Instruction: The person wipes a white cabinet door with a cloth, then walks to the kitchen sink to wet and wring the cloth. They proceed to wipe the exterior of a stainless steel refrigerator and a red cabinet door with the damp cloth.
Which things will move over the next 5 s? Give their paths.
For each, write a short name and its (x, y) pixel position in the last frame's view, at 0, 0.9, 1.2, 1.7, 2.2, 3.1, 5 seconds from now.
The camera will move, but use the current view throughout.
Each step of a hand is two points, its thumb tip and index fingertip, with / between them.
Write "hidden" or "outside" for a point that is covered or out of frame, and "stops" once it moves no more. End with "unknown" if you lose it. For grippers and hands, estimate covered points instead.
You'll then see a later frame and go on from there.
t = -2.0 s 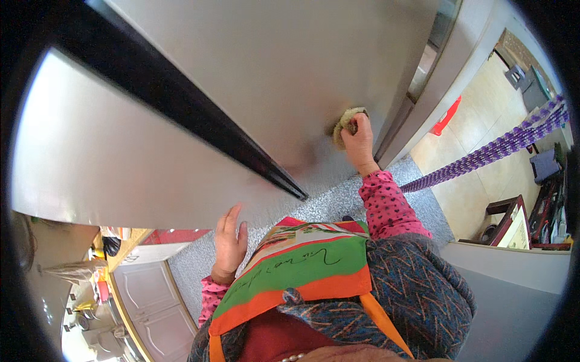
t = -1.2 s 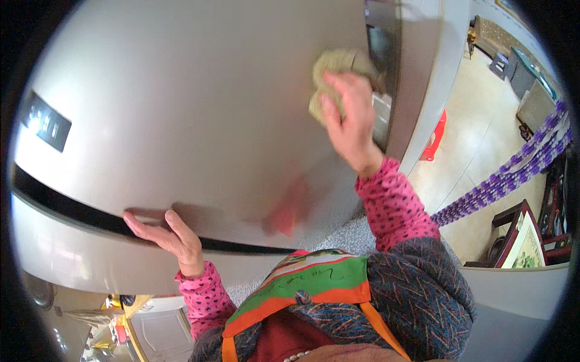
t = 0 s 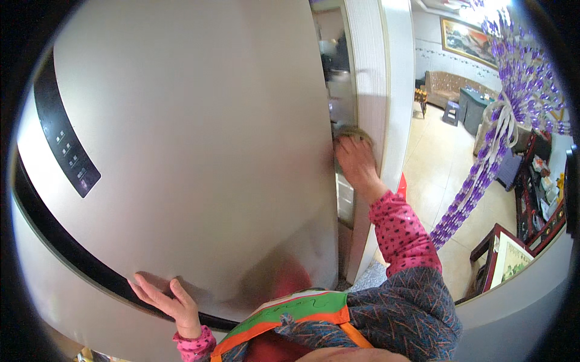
olive-green cloth: (353, 138) outside outside (368, 47) outside (374, 186) (394, 208)
left hand: (170, 280)/(136, 275) (179, 281)/(145, 276) (176, 283)/(144, 278) (176, 282)/(145, 277) (176, 282)/(144, 276) (170, 280)/(135, 275) (161, 278)/(121, 272)
right hand: (343, 151)/(339, 141) outside outside (377, 52)/(378, 27) outside (370, 190)/(389, 174) (395, 203)/(391, 201)

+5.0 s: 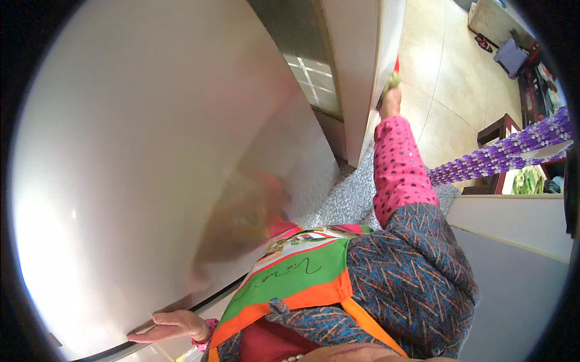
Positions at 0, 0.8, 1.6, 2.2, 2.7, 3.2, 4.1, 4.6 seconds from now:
olive-green cloth: (393, 81) (339, 149) (349, 307) (420, 355) (489, 352) hidden hidden hidden
left hand: (151, 317)/(127, 333) (160, 302)/(138, 316) (336, 311)/(359, 267) (418, 339)/(432, 330) (492, 345)/(499, 344) outside unknown
right hand: (394, 77)/(387, 72) (349, 140)/(339, 135) (351, 319)/(357, 310) outside unknown

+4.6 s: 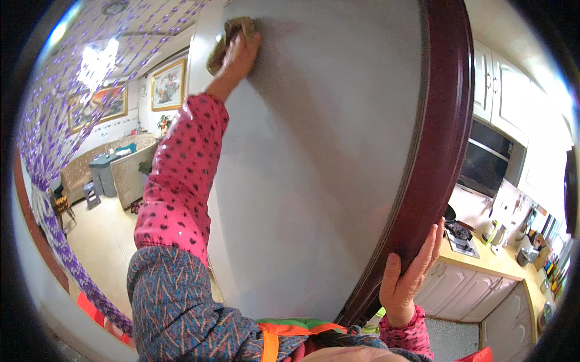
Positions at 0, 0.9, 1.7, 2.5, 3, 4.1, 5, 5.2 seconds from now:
olive-green cloth: (230, 41) (386, 138) (442, 118) (363, 277) (378, 231) (403, 304) (401, 220) (382, 245)
left hand: (256, 43)/(244, 32) (397, 175)/(416, 142) (424, 98)/(444, 81) (349, 279)/(370, 270) (371, 254)/(390, 243) (372, 328)/(380, 314) (342, 296)/(305, 276) (340, 298)/(296, 280)
right hand: (399, 253)/(436, 227) (384, 257)/(421, 227) (383, 264)/(416, 230) (374, 357)/(383, 343) outside (406, 305)/(404, 290) (396, 225)/(400, 213) (374, 269)/(376, 251)

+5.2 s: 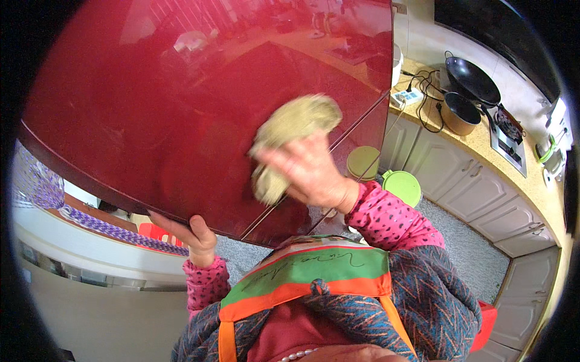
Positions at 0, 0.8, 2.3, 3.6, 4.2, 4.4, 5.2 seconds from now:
olive-green cloth: (292, 136) (292, 23) outside (271, 181) (285, 176) (286, 175) (293, 173)
left hand: (194, 218)/(146, 204) (205, 216)/(161, 202) (230, 205)/(192, 184) (236, 211)/(210, 188) stops
right hand: (284, 172)/(263, 151) (277, 53)/(263, 15) unknown

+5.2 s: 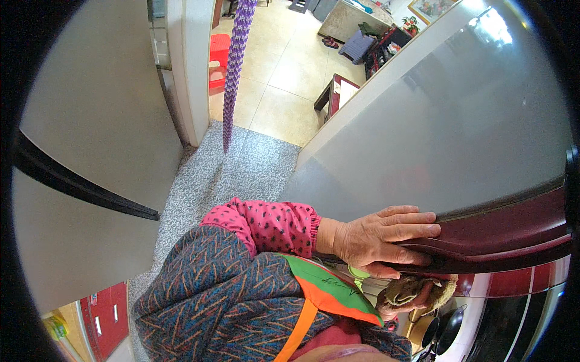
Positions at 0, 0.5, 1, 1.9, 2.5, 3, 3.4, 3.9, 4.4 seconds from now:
olive-green cloth: (417, 292) (414, 287) (395, 270) (445, 276) (420, 280) (395, 279) (365, 286) (355, 330) (373, 312)
red refrigerator middle door: hidden hidden hidden (350, 258) (350, 258) (350, 258) (350, 253) (340, 258) (343, 272)
left hand: (395, 274)/(421, 261) (394, 265)/(419, 258) (372, 231)/(386, 226) (354, 203)/(363, 153) (364, 214)/(382, 176) (318, 233)/(328, 213) (324, 225)/(328, 206) (311, 243)/(312, 218) (302, 286)/(312, 267)
right hand: (397, 275)/(431, 276) (396, 274)/(428, 274) (362, 269)/(381, 254) (434, 276)/(458, 279) (415, 279)/(424, 277) (388, 281)/(407, 278) (368, 291)/(375, 282) (360, 332)/(365, 325) (357, 327)/(377, 315)

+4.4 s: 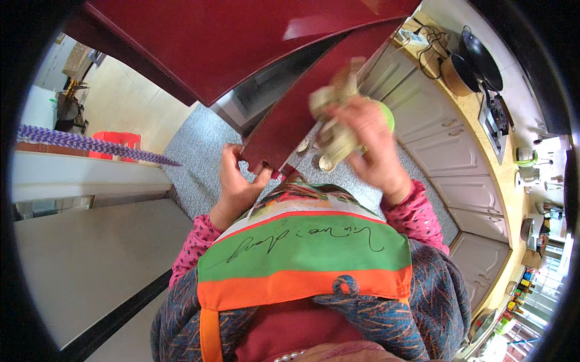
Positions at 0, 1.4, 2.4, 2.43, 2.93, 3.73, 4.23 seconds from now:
olive-green cloth: (335, 113) (364, 35) (366, 109) (364, 118) (373, 178) (370, 191) (363, 179)
red refrigerator middle door: (295, 113) (306, 99) (289, 88) (290, 87) (268, 98) stops
red refrigerator bottom door: (306, 131) (306, 131) (306, 131) (306, 131) (293, 133) (311, 131) (330, 137)
left hand: (267, 167)/(245, 148) (261, 165)/(241, 149) (212, 119)/(193, 115) (209, 115)/(191, 112) (251, 153)/(245, 145) (278, 178)/(270, 176) (304, 202)/(294, 197)
right hand: (348, 144)/(337, 112) (367, 44)/(370, 33) (375, 99)/(371, 98) (372, 110)/(368, 110) (378, 174)/(375, 173) (375, 189)/(373, 190) (364, 186)/(364, 178)

